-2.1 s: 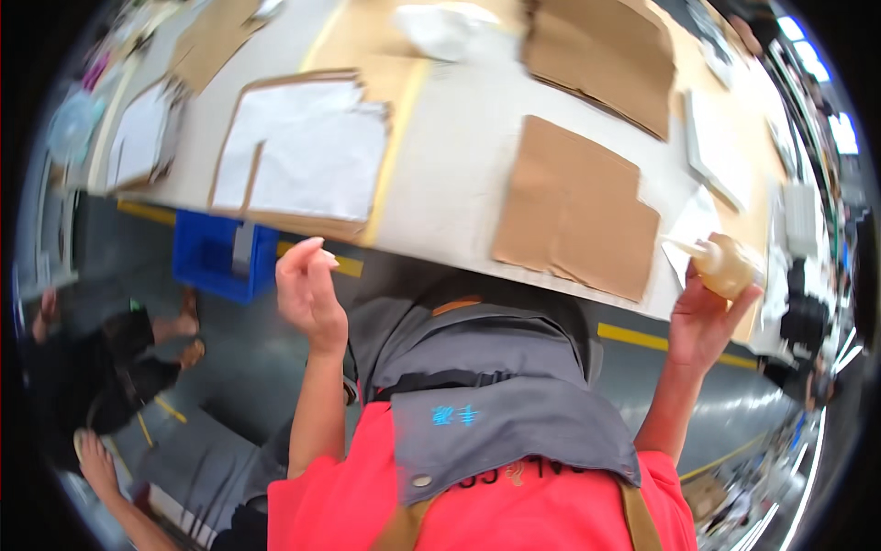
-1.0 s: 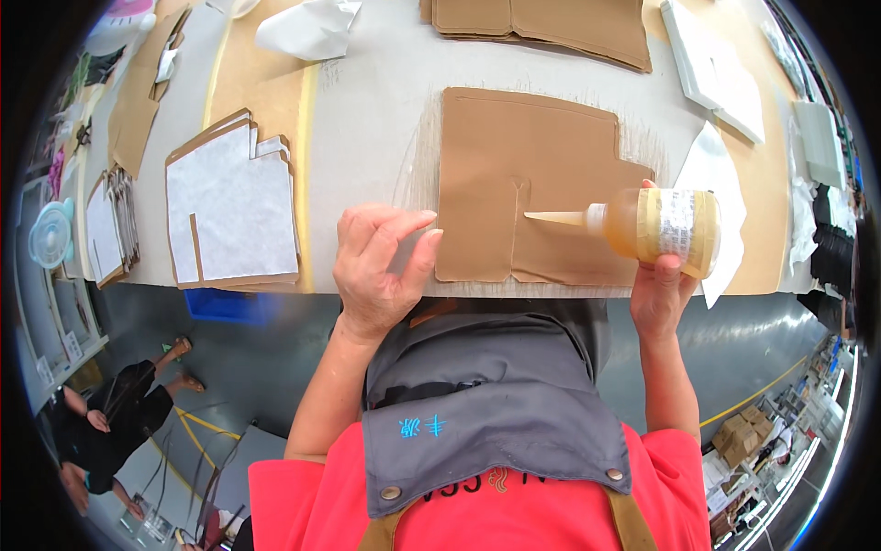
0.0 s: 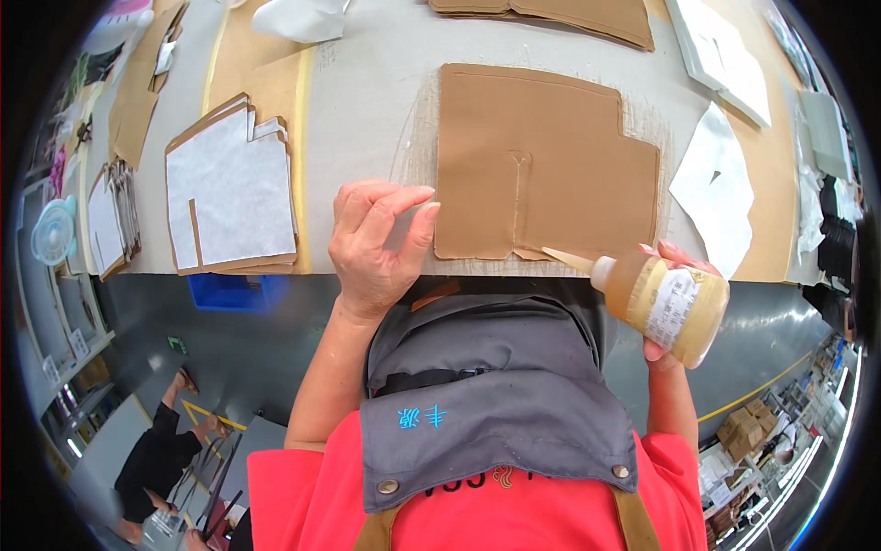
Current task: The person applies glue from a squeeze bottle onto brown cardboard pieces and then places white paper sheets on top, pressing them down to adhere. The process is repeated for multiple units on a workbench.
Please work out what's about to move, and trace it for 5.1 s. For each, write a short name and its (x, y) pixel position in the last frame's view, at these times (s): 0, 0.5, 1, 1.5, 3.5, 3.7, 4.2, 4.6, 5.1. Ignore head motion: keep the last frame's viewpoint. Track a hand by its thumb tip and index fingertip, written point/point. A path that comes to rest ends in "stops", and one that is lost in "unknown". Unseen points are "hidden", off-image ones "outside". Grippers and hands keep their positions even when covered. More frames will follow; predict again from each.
glue squeeze bottle: (661, 302) (723, 205) (654, 179) (647, 227) (607, 115) (607, 133) (596, 191) (610, 250) (805, 225)
left hand: (430, 205)/(422, 194) (426, 210)/(422, 199) (434, 217)/(428, 203) (432, 212)/(427, 200) (423, 216)/(414, 194) (421, 214)/(414, 193) (423, 210)/(416, 189) (420, 206)/(415, 186) (390, 204)/(390, 187)
right hand: (636, 368)/(694, 256) (762, 239)/(728, 180) (666, 206)/(678, 141) (659, 264)/(669, 180) (630, 118)/(608, 87) (633, 144)/(614, 98) (609, 222)/(603, 139) (609, 316)/(631, 179) (817, 214)/(806, 205)

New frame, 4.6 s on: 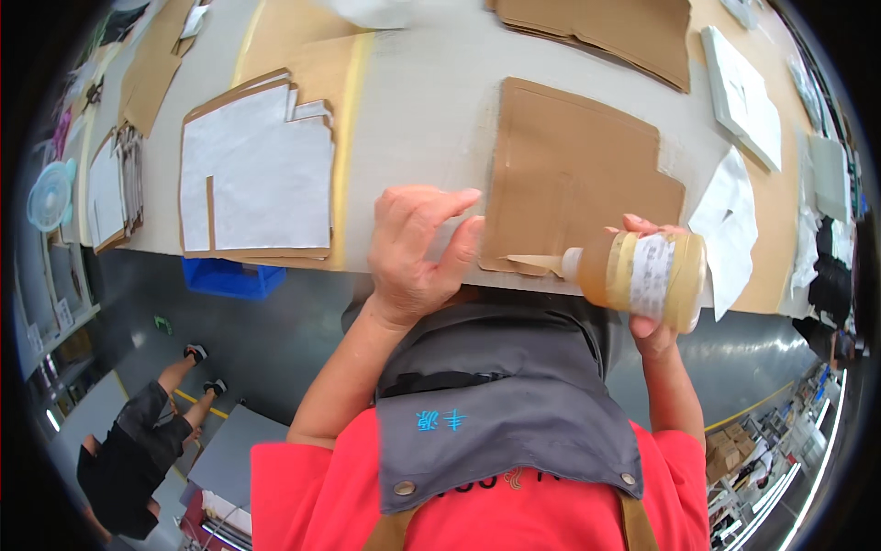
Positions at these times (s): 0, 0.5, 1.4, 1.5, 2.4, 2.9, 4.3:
glue squeeze bottle: (637, 275) (799, 261) hidden hidden hidden (782, 248) (782, 248)
white notched paper sheet: (727, 227) (727, 227) (729, 238) (730, 242) (836, 343) (610, 210) (585, 200)
left hand: (465, 215)/(467, 195) (434, 209)/(437, 192) (637, 197)/(642, 162) (689, 215)/(695, 162) (822, 306)/(821, 292) (537, 208)/(551, 177) (541, 177)/(525, 120)
right hand: (638, 336)/(660, 213) (812, 253)/(802, 243) (749, 183)/(744, 172) (757, 194)/(752, 184) (790, 295)/(789, 260) (680, 275)/(665, 251) (668, 225)/(661, 206)

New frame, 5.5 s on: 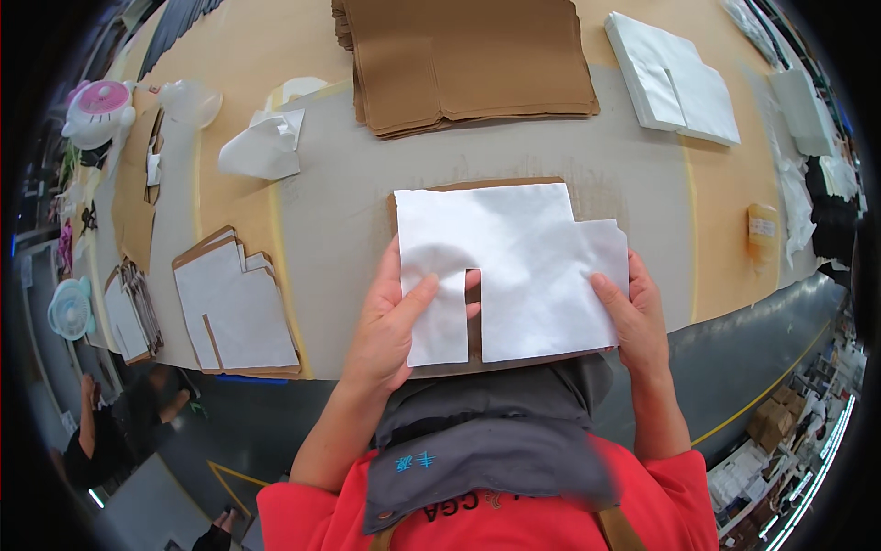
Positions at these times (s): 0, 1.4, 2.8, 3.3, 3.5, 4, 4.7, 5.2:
left hand: (439, 275)/(426, 223) (431, 282)/(425, 232) (426, 334)/(431, 311) (430, 337)/(433, 314) (419, 347)/(416, 311) (542, 284)/(570, 254) (563, 288)/(591, 258) (564, 336)/(593, 323)
right hand: (596, 274)/(596, 247) (601, 273)/(602, 245) (597, 272)/(600, 243) (597, 276)/(599, 245) (596, 279)/(602, 247) (601, 287)/(616, 250) (614, 302)/(629, 264) (632, 322)/(641, 291)

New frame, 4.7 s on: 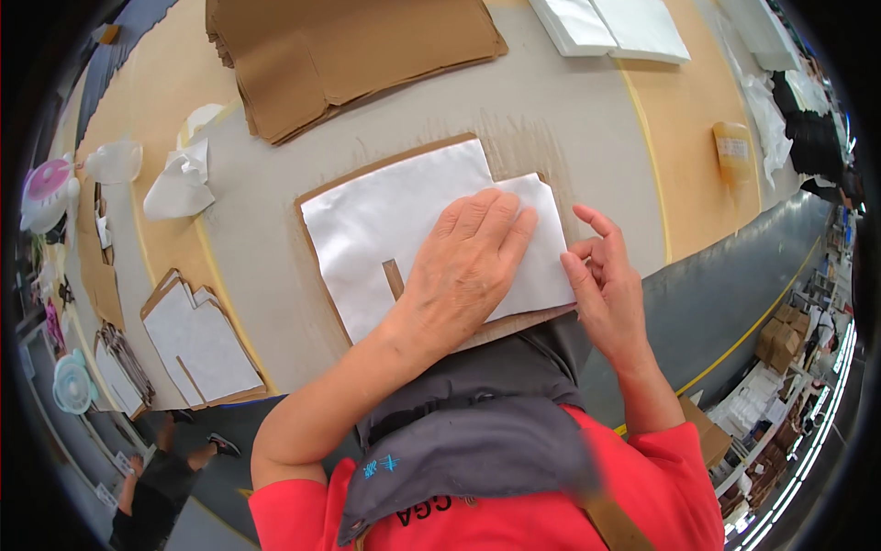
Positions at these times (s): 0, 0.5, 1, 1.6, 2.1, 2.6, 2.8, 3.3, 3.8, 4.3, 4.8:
left hand: (503, 251)/(527, 212) (518, 302)/(548, 283) (359, 311)/(396, 283) (366, 344)/(399, 324) (398, 313)/(405, 270) (388, 256)/(363, 192) (366, 249)/(339, 187) (402, 336)/(376, 261) (417, 388)/(414, 326) (372, 247)/(306, 188) (293, 272)/(261, 239)
right hand: (568, 255)/(579, 209) (594, 273)/(598, 237) (494, 343)/(487, 304) (481, 332)/(460, 303) (453, 334)/(440, 260) (422, 259)/(406, 165) (426, 241)/(416, 146) (453, 329)/(425, 231) (505, 366)/(481, 284) (474, 194)/(509, 98) (360, 178)/(362, 174)

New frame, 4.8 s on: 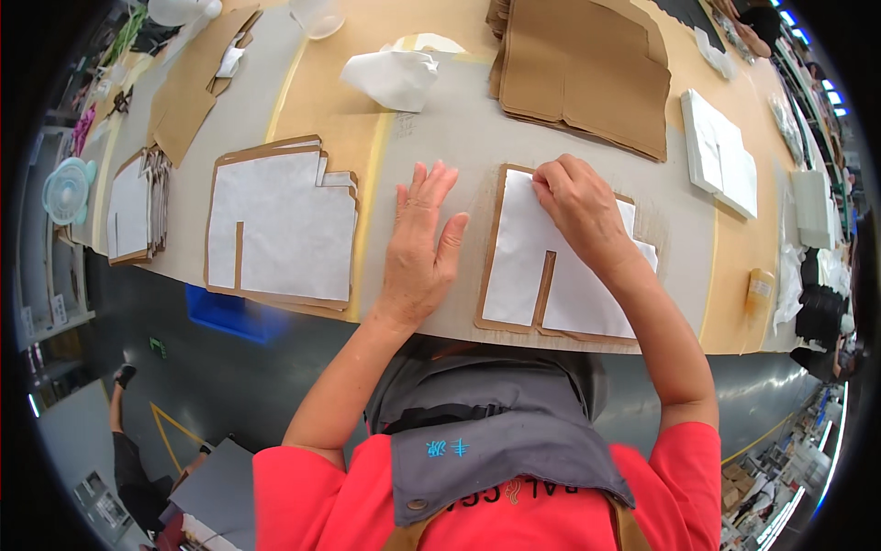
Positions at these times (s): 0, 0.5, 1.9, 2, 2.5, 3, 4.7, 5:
brown notched cardboard piece: (564, 256) (564, 256) (564, 256) (564, 256) (564, 256) (564, 256) (496, 233) (280, 232)
white notched paper sheet: (566, 256) (565, 258) (736, 392) (743, 364) (703, 279) stops
white notched paper sheet: hidden hidden (580, 264) (580, 264) (580, 264) (580, 264) (493, 240) (278, 232)
left hand: (464, 218)/(451, 173) (490, 205)/(503, 174) (477, 187)/(521, 176) (524, 221)/(566, 217) (609, 371)/(639, 341) (544, 268)/(549, 199) (418, 262)/(408, 207) (219, 237)/(210, 208)
right hand: (544, 185)/(548, 183) (554, 207)/(554, 203) (787, 397)/(790, 376) (796, 332)/(796, 313) (757, 231)/(767, 211) (568, 275)/(579, 203) (593, 224)/(594, 222) (322, 187)/(342, 180)

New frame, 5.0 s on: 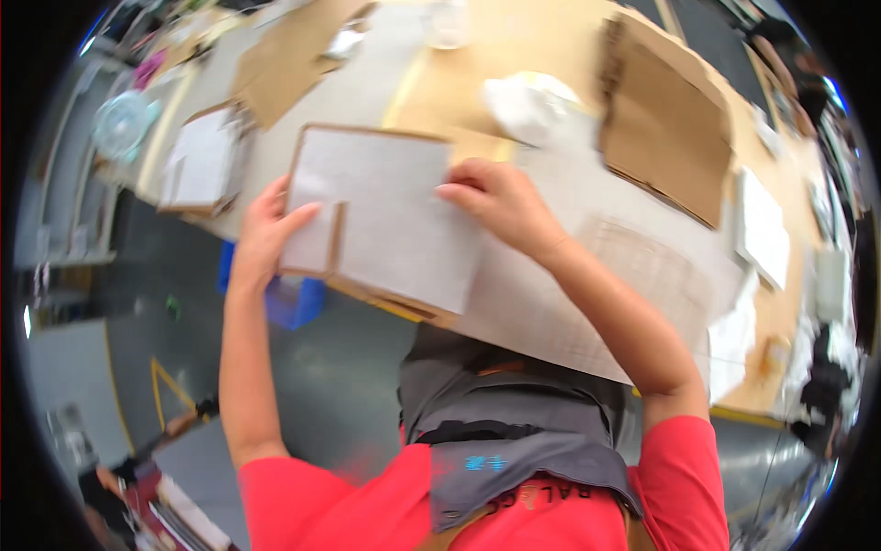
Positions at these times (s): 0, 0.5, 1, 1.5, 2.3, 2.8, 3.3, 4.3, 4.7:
glue squeeze bottle: (775, 358) (775, 358) (775, 358) (775, 358) (775, 358) (785, 373) (793, 386) (675, 296) (679, 305)
brown notched cardboard piece: (668, 124) (668, 124) (694, 142) (764, 183) (637, 312) stops
left hand: (316, 208)/(307, 176) (439, 179)/(444, 156) (636, 117)/(618, 123) (738, 164)/(748, 144) (595, 270)/(604, 228) (632, 331)/(656, 292) (632, 331)/(649, 289) (574, 346)/(585, 324) (573, 345)/(585, 324)
right hand: (446, 190)/(460, 188) (639, 184)/(638, 181) (666, 168)/(671, 165) (753, 201)/(765, 193) (684, 321)/(688, 322) unknown

